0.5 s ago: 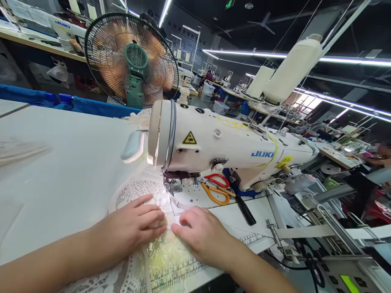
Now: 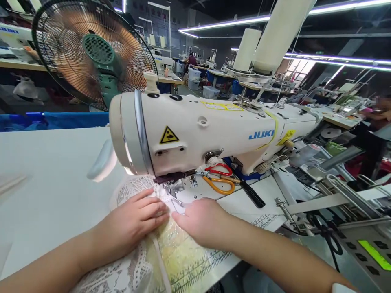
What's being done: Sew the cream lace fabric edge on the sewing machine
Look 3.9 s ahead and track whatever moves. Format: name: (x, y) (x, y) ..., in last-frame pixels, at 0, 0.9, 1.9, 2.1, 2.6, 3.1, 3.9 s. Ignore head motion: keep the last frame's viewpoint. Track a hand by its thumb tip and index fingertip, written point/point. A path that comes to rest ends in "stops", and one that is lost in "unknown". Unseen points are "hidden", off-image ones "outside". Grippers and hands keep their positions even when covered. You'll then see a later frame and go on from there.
cream lace fabric: (134, 236) (121, 231) (142, 242) (145, 241) (147, 236) (149, 232) (151, 222)
left hand: (153, 217)/(173, 220) (140, 186)/(160, 189) (132, 206)/(148, 201) (134, 221)/(152, 202) (133, 211)/(156, 191) (136, 206)/(157, 188) (140, 229)/(141, 194)
right hand: (191, 227)/(179, 221) (193, 229)/(167, 205) (152, 242)/(152, 252) (162, 246)/(157, 231) (166, 235)/(166, 212) (165, 230)/(165, 209) (186, 236)/(166, 216)

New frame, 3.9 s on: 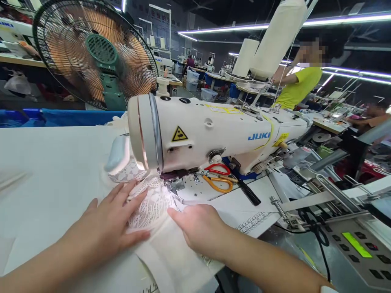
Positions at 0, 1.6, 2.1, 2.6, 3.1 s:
cream lace fabric: (154, 218) (158, 213) (153, 205) (150, 200) (139, 188)
left hand: (143, 225)/(143, 192) (148, 187)/(154, 188) (161, 242)/(176, 235) (155, 221)/(169, 218) (144, 204)/(162, 205)
right hand: (188, 231)/(168, 212) (203, 235)/(184, 228) (199, 236)/(180, 227) (191, 225)/(175, 213) (196, 227)/(169, 198)

